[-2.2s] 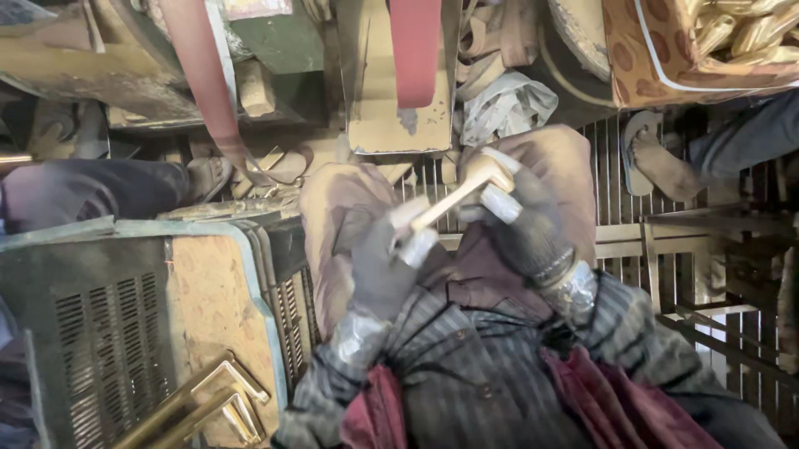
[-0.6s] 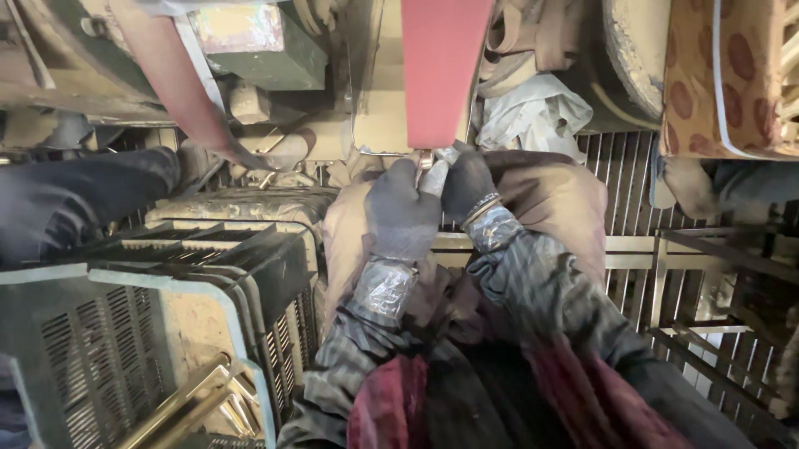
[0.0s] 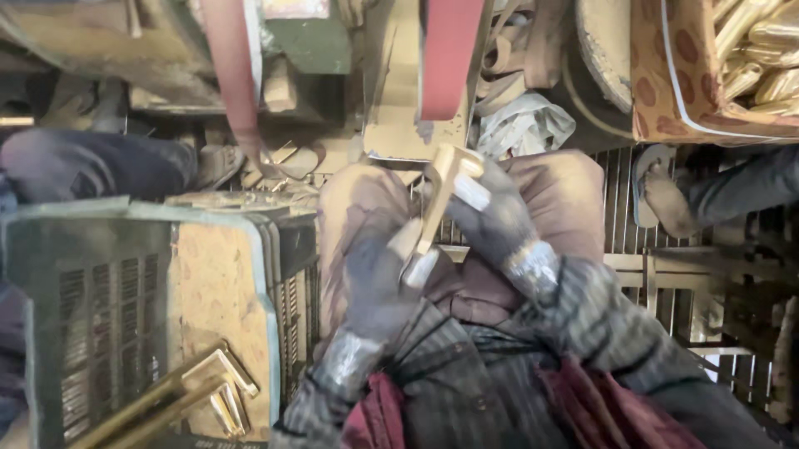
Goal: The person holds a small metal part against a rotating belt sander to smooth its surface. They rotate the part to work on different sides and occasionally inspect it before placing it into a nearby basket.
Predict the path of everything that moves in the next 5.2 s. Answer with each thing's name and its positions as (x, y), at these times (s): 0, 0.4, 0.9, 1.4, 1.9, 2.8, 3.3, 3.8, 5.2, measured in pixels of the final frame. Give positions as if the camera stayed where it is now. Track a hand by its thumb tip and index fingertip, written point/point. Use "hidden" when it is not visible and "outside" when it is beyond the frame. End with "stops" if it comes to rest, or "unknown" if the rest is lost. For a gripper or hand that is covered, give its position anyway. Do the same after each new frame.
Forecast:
brass lever handle: (441, 196) (425, 214) (430, 139) (428, 135) (443, 151) (424, 130) (425, 189) (474, 216) outside
left hand: (433, 249)/(413, 226) (416, 272)/(396, 243) (442, 156)/(424, 148) (439, 144)/(418, 146) (449, 168)/(430, 158) (440, 128)/(429, 127) (440, 206)/(416, 176) (435, 234)/(437, 202) (462, 192)/(465, 188)
right hand: (438, 194)/(438, 170) (435, 197)/(443, 155) (436, 144)/(436, 129) (441, 162)/(439, 155) (441, 180)/(447, 142) (425, 176)/(430, 170) (449, 192)/(454, 153) (506, 220)/(499, 175) outside

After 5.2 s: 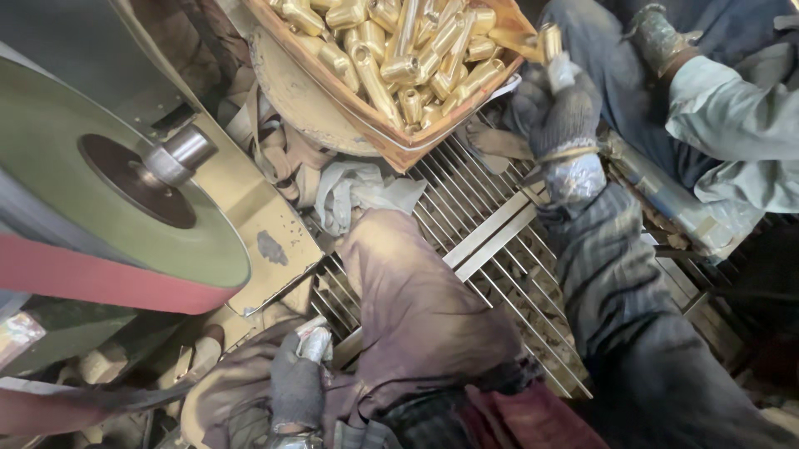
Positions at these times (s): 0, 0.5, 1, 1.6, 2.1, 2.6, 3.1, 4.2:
brass lever handle: hidden hidden hidden (444, 67) (327, 373) (293, 424) (237, 372) (255, 321)
left hand: (321, 335)/(324, 323) (319, 335)/(323, 324) (290, 349)/(293, 335) (285, 348)/(289, 327) (333, 410)/(295, 372) outside/(257, 440) (208, 414)/(213, 390) (254, 348)/(243, 335)
right hand: (570, 59)/(546, 54) (580, 57)/(598, 42) (404, 92)/(394, 44) (434, 82)/(447, 44) (347, 384)/(333, 338) (328, 420)/(299, 368) (270, 347)/(256, 336) (288, 314)/(267, 305)

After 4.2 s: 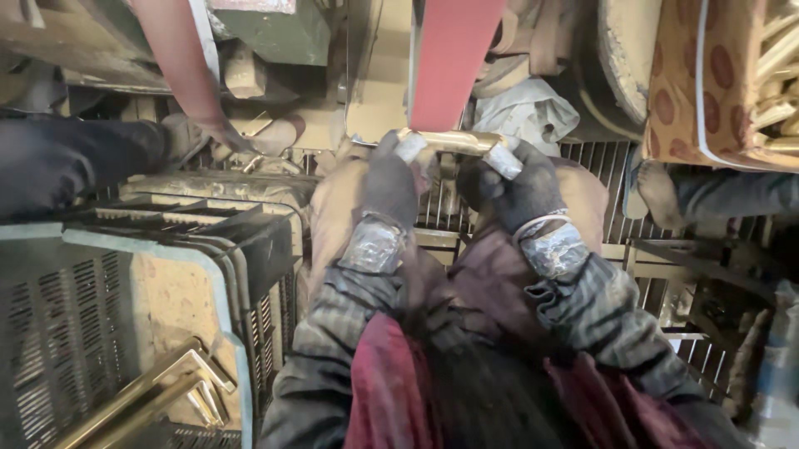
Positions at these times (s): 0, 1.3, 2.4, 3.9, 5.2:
brass lever handle: (452, 142) (461, 218) (452, 152) (453, 247) (451, 182)
left hand: (416, 159)/(417, 140) (429, 161)/(452, 160) (430, 129)/(443, 128) (417, 190)/(438, 181) (424, 168)/(430, 159)
right hand: (493, 167)/(491, 142) (481, 271)/(475, 243) (456, 143)/(451, 134) (486, 310)/(471, 265) (474, 214)/(466, 185)

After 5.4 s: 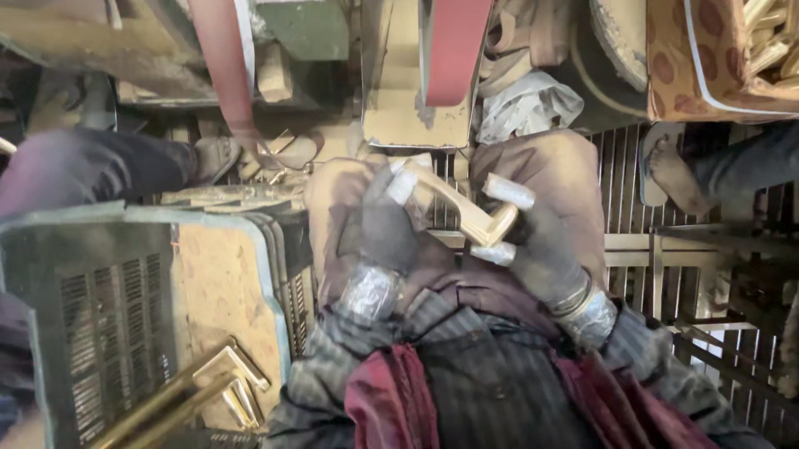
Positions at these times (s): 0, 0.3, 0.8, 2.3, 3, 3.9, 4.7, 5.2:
brass lever handle: (459, 203) (483, 213) (445, 206) (456, 125) (491, 162) (442, 132) (440, 131) (445, 139)
left hand: (416, 199)/(418, 172) (412, 246)/(404, 204) (425, 247)/(412, 210) (421, 130)/(424, 120) (462, 168)/(463, 147) (450, 156)/(433, 159) (452, 126)/(436, 139) (452, 181)/(433, 178)
right hand: (478, 246)/(489, 189) (533, 214)/(521, 186) (502, 168)/(458, 173) (482, 147)/(471, 141) (557, 158)/(524, 153) (442, 137)/(447, 122) (439, 140)/(443, 134) (447, 149)/(449, 145)

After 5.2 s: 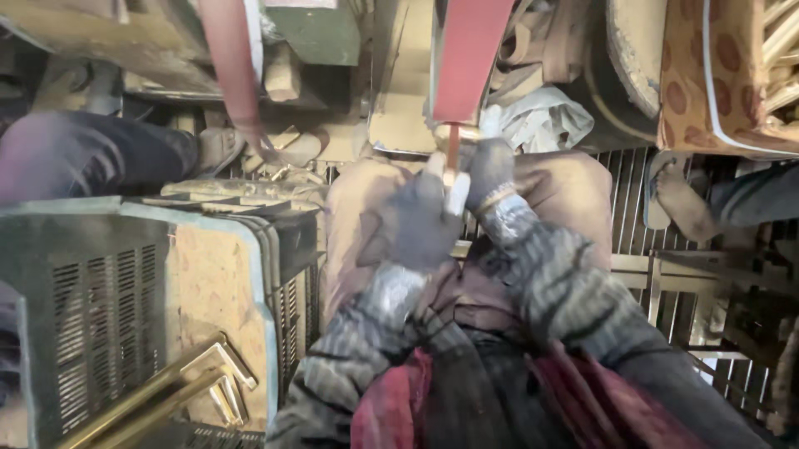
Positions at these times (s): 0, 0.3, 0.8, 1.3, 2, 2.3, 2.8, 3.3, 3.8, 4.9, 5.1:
brass lever handle: (453, 150) (435, 235) (423, 230) (454, 172) (463, 141) (459, 161) (463, 152) (488, 210) (555, 214) outside outside
left hand: (456, 194)/(437, 189) (422, 276)/(407, 241) (438, 269)/(415, 230) (460, 195)/(450, 149) (468, 145)/(459, 145) (443, 144)/(455, 138) (448, 147)/(454, 132) (467, 261)/(479, 200) (470, 247)/(481, 202) (464, 208)/(472, 188) (464, 209)/(470, 189)
right hand: (455, 160)/(456, 156) (478, 206)/(475, 190) (454, 211)/(463, 163) (475, 181)/(475, 143) (452, 158)/(448, 154) (444, 200)/(432, 185) (460, 151)/(448, 161) (494, 196)/(497, 162) (527, 218)/(549, 177) outside outside

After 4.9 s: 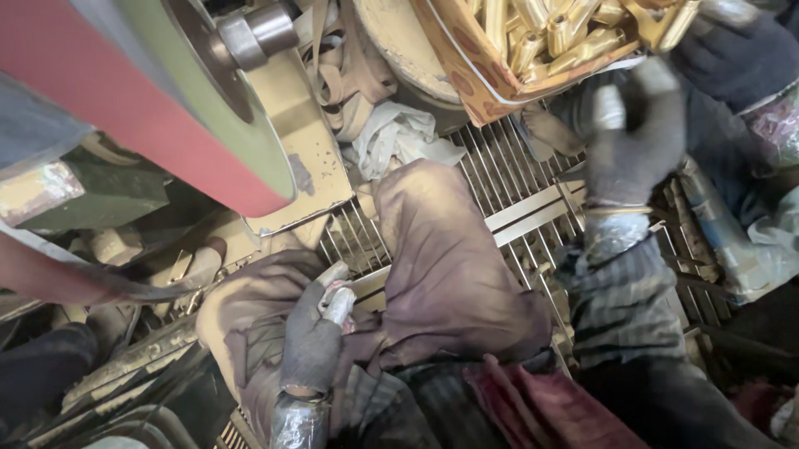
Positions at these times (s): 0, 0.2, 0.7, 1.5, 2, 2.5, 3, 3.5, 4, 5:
brass lever handle: hidden hidden (588, 23) (348, 339) (332, 331) (329, 325) (329, 315) (320, 311) stops
left hand: (346, 296)/(344, 269) (346, 298)/(343, 271) (344, 300)/(345, 275) (291, 329)/(300, 314) (298, 353)/(288, 321) (295, 344)/(298, 321) (305, 338)/(304, 310) (296, 335)/(293, 306) (295, 329)/(296, 304) (295, 331)/(291, 297)
right hand: (603, 85)/(650, 66) (566, 60)/(596, 30) (579, 18)/outside (406, 308)/(373, 308) (370, 327)/(350, 309) (378, 305)/(350, 294) (374, 286)/(352, 280) (366, 286)/(350, 278) stops

